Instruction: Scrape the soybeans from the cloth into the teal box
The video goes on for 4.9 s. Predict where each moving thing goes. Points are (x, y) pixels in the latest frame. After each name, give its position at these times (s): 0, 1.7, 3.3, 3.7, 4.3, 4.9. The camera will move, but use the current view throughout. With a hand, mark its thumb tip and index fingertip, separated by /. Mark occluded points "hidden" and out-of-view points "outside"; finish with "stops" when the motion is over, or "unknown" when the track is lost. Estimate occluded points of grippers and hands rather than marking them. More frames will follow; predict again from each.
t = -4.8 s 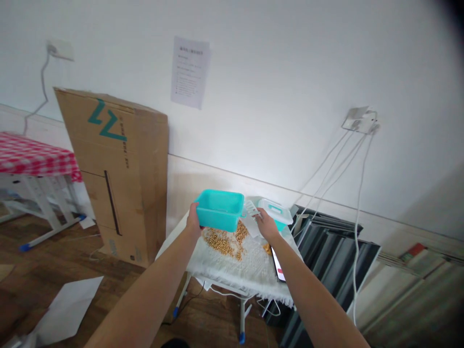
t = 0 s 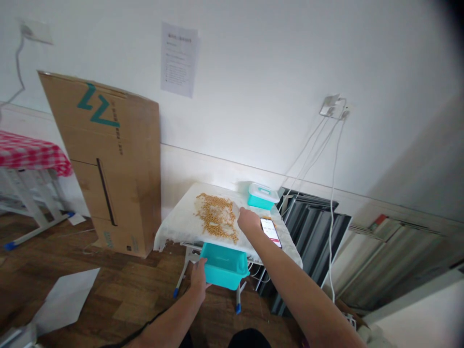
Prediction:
white plastic scraper: (236, 212) (209, 232) (222, 216) (219, 220) stops
right hand: (242, 217)/(239, 214) (224, 227)/(214, 231) (233, 218)/(225, 213) (232, 222)/(223, 220) (233, 227)/(223, 226) (232, 222)/(223, 220)

